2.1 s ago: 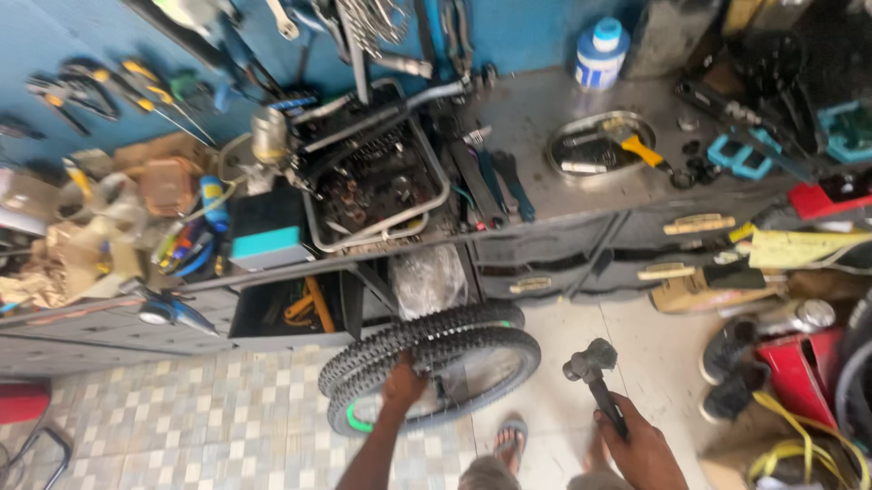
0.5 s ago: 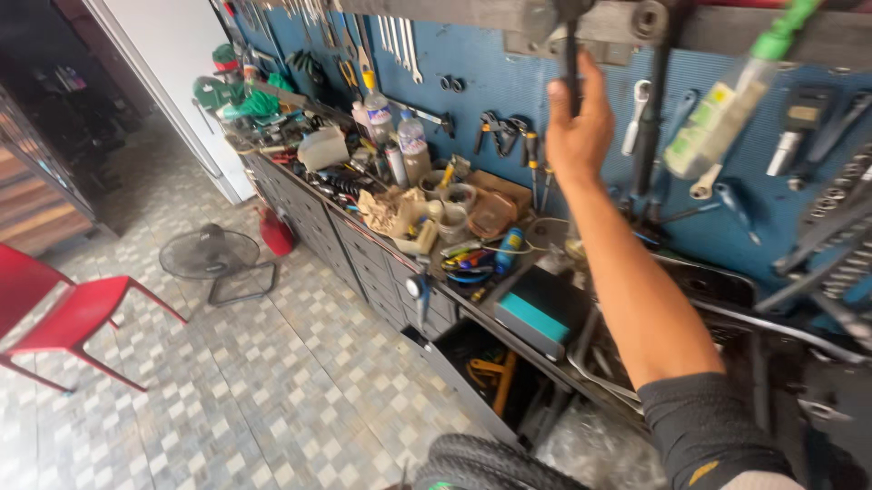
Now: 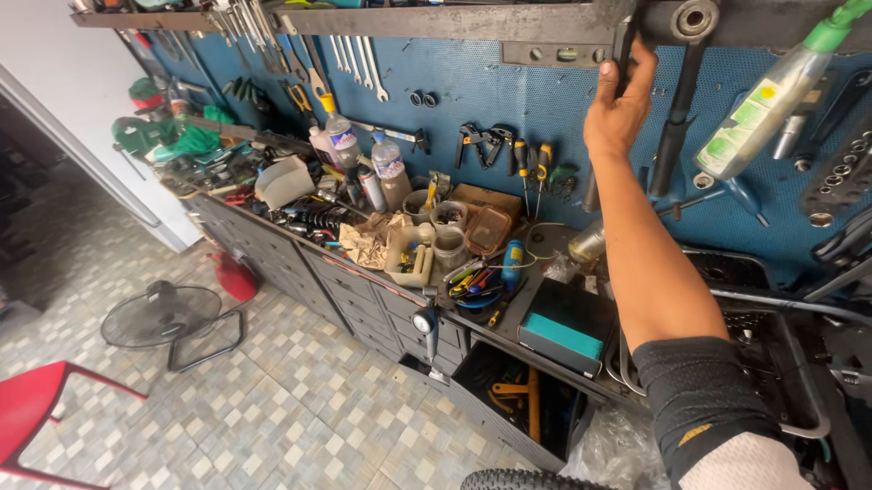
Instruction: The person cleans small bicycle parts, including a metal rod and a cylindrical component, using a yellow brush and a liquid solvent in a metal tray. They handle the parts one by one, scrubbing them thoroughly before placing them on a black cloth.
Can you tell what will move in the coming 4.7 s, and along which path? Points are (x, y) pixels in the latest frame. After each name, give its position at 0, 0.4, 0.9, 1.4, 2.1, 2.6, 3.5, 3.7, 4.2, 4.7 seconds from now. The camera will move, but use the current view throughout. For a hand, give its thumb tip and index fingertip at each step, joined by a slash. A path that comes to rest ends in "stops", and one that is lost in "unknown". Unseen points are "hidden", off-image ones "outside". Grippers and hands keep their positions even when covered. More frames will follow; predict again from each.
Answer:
black-handled hammer: (624, 48) (617, 49) (599, 87) hidden hidden hidden hidden hidden hidden hidden
thin metal punch rod: hidden hidden (437, 468) (486, 424) (739, 400) hidden hidden hidden hidden hidden
right hand: (608, 60)/(631, 39) (603, 67)/(624, 56) (588, 103)/(620, 70) (519, 424)/(518, 403) (744, 414)/(751, 400) outside unknown

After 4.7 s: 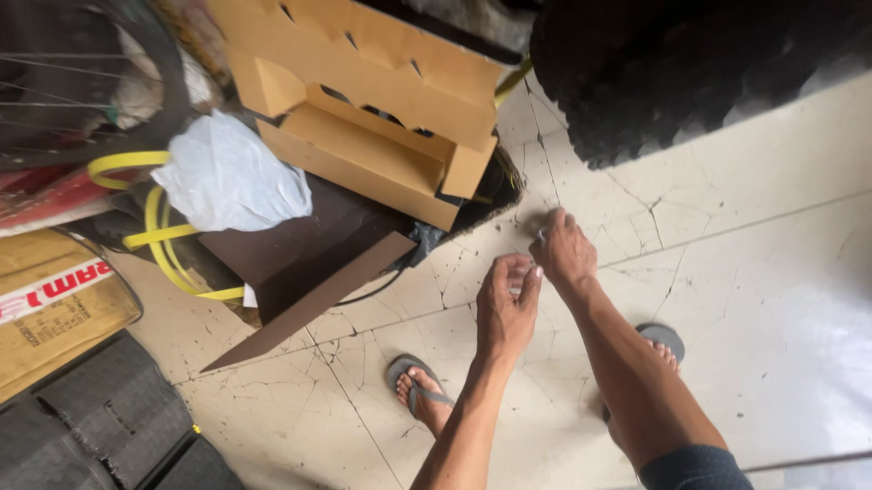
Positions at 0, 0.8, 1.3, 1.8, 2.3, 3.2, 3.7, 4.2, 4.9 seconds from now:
small metal bearing ring: (541, 234) (541, 467) outside outside outside hidden hidden hidden hidden
left hand: (539, 267)/(527, 259) (549, 397)/(538, 369) outside outside outside outside outside outside outside
right hand: (535, 240)/(553, 220) (531, 400)/(568, 370) outside outside outside outside outside outside outside

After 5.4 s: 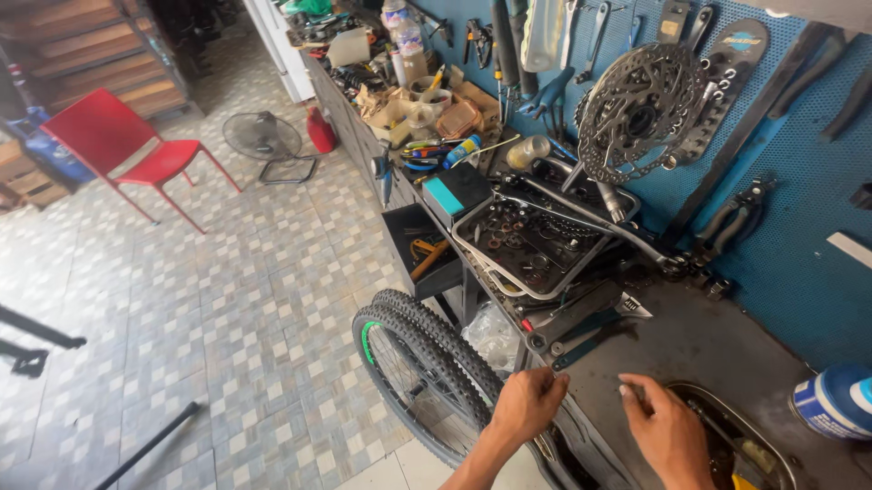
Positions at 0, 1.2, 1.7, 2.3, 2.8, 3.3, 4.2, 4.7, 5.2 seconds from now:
left hand: (566, 378)/(547, 397) (577, 409)/(585, 394) (620, 460)/(636, 445) (627, 484)/(642, 468) (624, 482)/(638, 466) (640, 481)/(652, 465) outside outside outside
right hand: (625, 397)/(627, 380) (732, 466)/(757, 445) outside outside outside outside outside unknown

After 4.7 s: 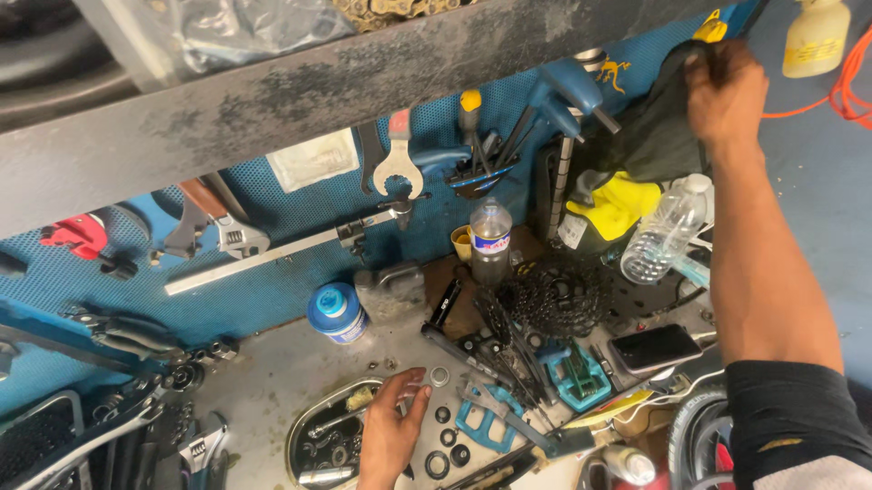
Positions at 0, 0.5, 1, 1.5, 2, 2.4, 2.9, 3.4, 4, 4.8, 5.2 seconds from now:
black square cloth: (654, 125) (648, 175) (517, 323) (452, 323) (282, 451) (245, 464) (148, 453) outside (281, 406) (281, 398) (281, 398)
oval metal tray with small parts: (341, 436) (341, 436) (341, 436) (341, 436) (341, 436) (341, 436) (341, 436) (341, 436) (341, 436) (354, 436) (365, 439)
left hand: (428, 390)/(420, 371) (410, 409)/(407, 386) (466, 385)/(432, 323) (354, 360)/(343, 348) (227, 397)/(239, 386) (156, 443)/(182, 414) outside outside (224, 385)/(226, 374) (279, 462)/(274, 459) (297, 475)/(285, 469)
right hand: (699, 64)/(709, 62) (672, 90)/(680, 112) (528, 279)/(518, 266) (526, 276)/(520, 263) outside outside (239, 399)/(217, 387) (253, 483)/(248, 470) (313, 367)/(329, 368) (402, 399)/(409, 387) (411, 413)/(418, 400)

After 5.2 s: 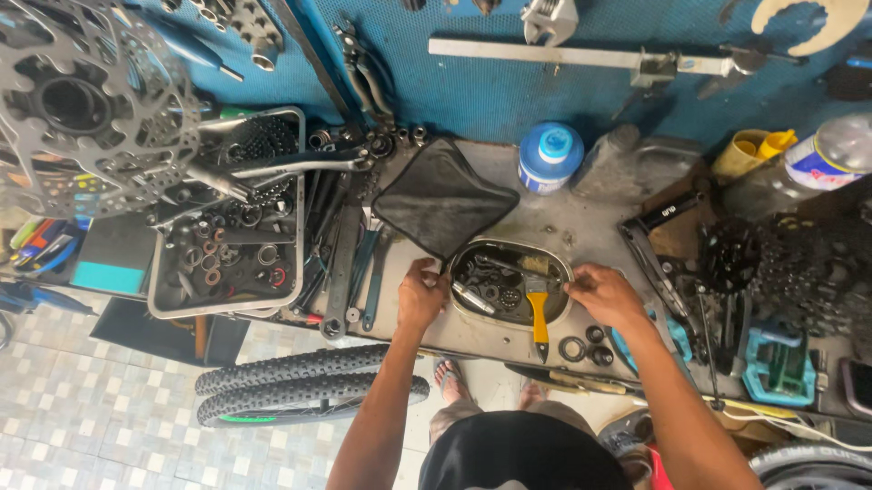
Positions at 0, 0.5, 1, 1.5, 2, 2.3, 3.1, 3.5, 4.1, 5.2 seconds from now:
black square cloth: (444, 201) (444, 201) (444, 201) (444, 200) (449, 217) (438, 222) (466, 195) (461, 194) (462, 194) (453, 184)
oval metal tray with small parts: (510, 283) (521, 306) (526, 320) stops
left hand: (446, 278)/(435, 266) (464, 315)/(442, 295) (469, 333)/(454, 315) (453, 271)/(445, 252) (422, 289)/(413, 270) (413, 231)/(400, 211) (453, 193)/(435, 159) (449, 188)/(422, 152) (448, 179)/(429, 142) (448, 212)/(431, 178)
right hand: (566, 288)/(575, 278) (580, 310)/(587, 297) (584, 321)/(589, 309) (511, 215)/(527, 190) (523, 228)/(539, 219) (437, 211)/(432, 183) (456, 194)/(467, 157) (458, 182)/(483, 142) (462, 188)/(484, 144) (459, 214)/(466, 170)

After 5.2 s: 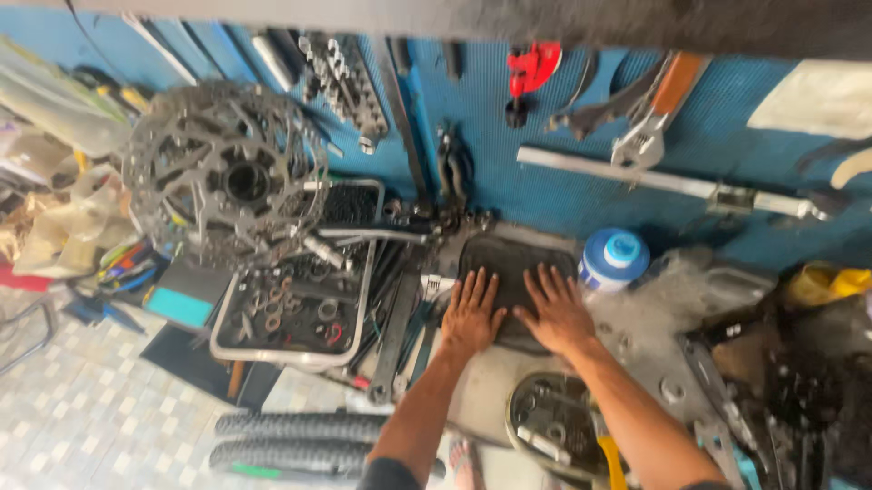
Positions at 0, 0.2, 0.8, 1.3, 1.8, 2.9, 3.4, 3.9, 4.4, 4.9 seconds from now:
black square cloth: (515, 289) (516, 305) (512, 315) stops
dark grey plastic jug: (708, 286) (708, 286) (708, 286) (700, 313) (689, 335) outside (498, 483) (501, 483) stops
left hand: (505, 314)/(493, 279) (502, 324)/(488, 287) (543, 476)/(544, 455) (561, 433)/(553, 418) (603, 375)/(597, 333) (550, 470)/(539, 424) (527, 461)/(553, 410) (542, 466)/(575, 413) (566, 445)/(566, 406) (509, 427)/(511, 427)
right hand: (515, 318)/(528, 277) (524, 328)/(542, 282) (695, 427)/(717, 403) (729, 319)/(750, 304) (717, 340)/(734, 328) outside/(575, 485) (547, 489)/(550, 477) (560, 486)/(557, 475) (563, 486)/(561, 476) (574, 489)/(569, 476)

